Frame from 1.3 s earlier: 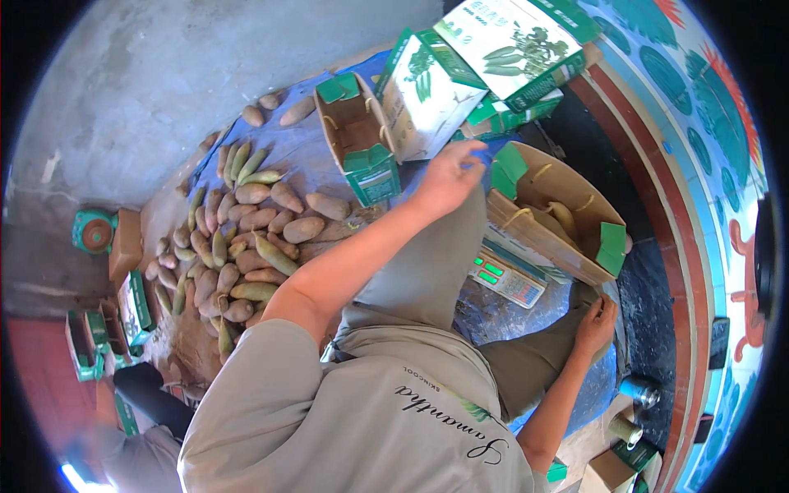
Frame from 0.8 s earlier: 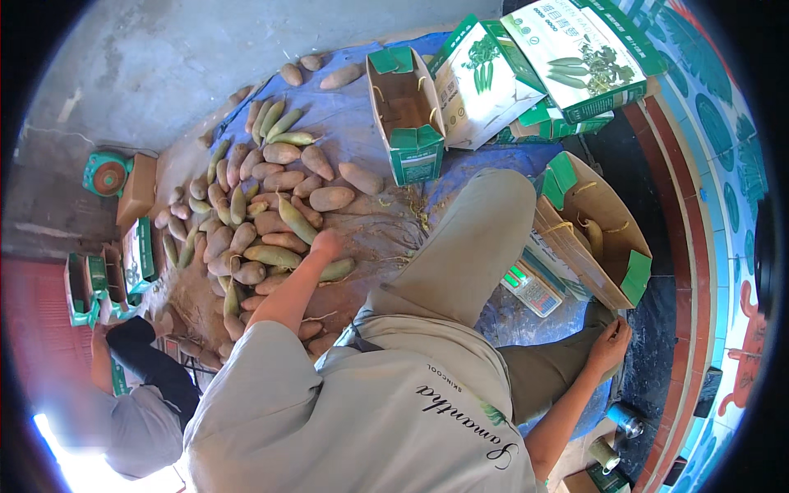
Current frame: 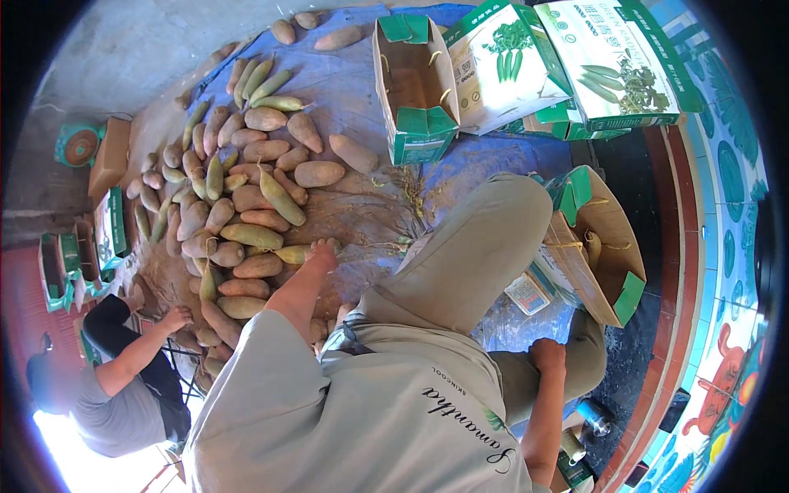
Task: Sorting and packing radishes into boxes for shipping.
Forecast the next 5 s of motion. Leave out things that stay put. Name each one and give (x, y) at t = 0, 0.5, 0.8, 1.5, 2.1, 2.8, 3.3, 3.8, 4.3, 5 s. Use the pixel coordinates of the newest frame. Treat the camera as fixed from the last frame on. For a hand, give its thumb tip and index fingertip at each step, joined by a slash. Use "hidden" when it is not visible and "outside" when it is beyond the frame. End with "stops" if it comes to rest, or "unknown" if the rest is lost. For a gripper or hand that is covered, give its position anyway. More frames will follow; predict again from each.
green radish: (297, 254) (300, 256) (301, 259) (340, 215) (407, 148) (598, 197) (593, 223) stops
left hand: (334, 263)/(334, 245) (338, 268)/(343, 248) (336, 274)/(338, 264) (343, 240)/(340, 226) (397, 150)/(390, 130) (613, 207)/(622, 186) (571, 205)/(580, 195) (572, 189)/(580, 179) (562, 209)/(576, 205) (566, 214)/(583, 215)
right hand: (533, 348)/(538, 351) (491, 356)/(492, 358) (481, 359)/(490, 360) (476, 351)/(483, 352) (473, 333)/(476, 332) (483, 317)/(487, 312) (491, 307)/(492, 301) (525, 294)/(525, 294) (547, 303)/(545, 303) (590, 377)/(585, 369)

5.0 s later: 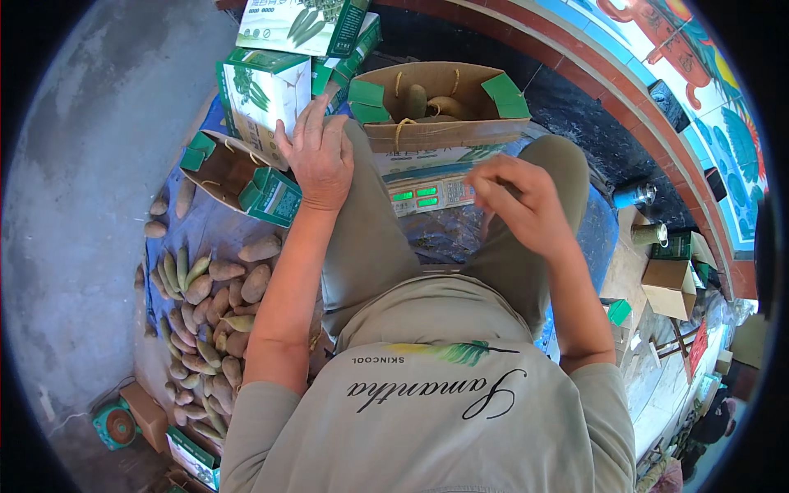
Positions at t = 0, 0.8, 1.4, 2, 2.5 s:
left hand: (342, 133)/(346, 119) (344, 142)/(348, 125) (363, 108)/(366, 94) (388, 132)/(389, 114) (383, 149)/(382, 144)
right hand: (482, 184)/(477, 186) (674, 374)/(661, 391) (706, 264)/(723, 282) (512, 83)/(506, 80) (475, 81)/(472, 78)

